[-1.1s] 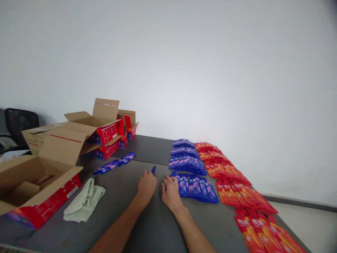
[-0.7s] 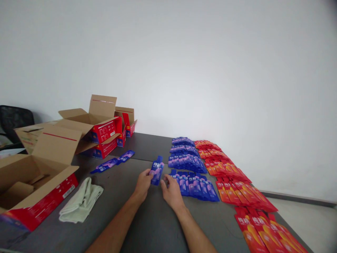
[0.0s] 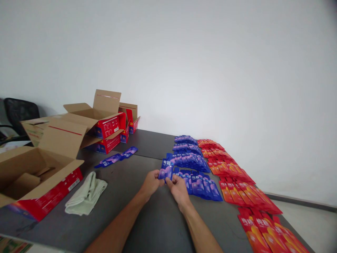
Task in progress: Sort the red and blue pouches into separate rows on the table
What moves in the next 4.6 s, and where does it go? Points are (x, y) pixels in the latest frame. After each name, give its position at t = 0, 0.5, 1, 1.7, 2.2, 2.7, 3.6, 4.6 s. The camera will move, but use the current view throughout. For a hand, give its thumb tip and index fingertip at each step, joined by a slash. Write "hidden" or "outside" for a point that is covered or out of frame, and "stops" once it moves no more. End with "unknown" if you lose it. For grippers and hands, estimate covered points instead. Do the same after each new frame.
blue pouch: (166, 171) (166, 178) (160, 183) (182, 181) (177, 178) (176, 176) (176, 179) (176, 179)
blue pouch: (108, 161) (108, 161) (108, 161) (108, 161) (108, 161) (108, 161) (108, 161) (126, 168)
left hand: (165, 182)/(165, 179) (164, 174)/(161, 180) (160, 168)/(159, 174) (179, 183)/(180, 176) (188, 185)/(193, 187) (181, 184)/(185, 181) (133, 173)/(132, 164) (137, 173)/(137, 168)
right hand: (168, 179)/(173, 185) (169, 177)/(174, 185) (163, 181)/(168, 189) (191, 182)/(191, 174) (199, 195)/(194, 184) (199, 196)/(195, 185) (150, 177)/(148, 166) (151, 181)/(150, 170)

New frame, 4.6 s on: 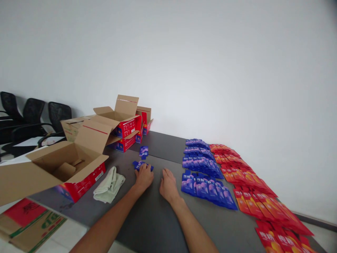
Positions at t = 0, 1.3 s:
blue pouch: (141, 166) (174, 174)
left hand: (151, 172)/(151, 167) (175, 180)/(173, 179)
right hand: (164, 180)/(163, 170) (177, 181)/(177, 181)

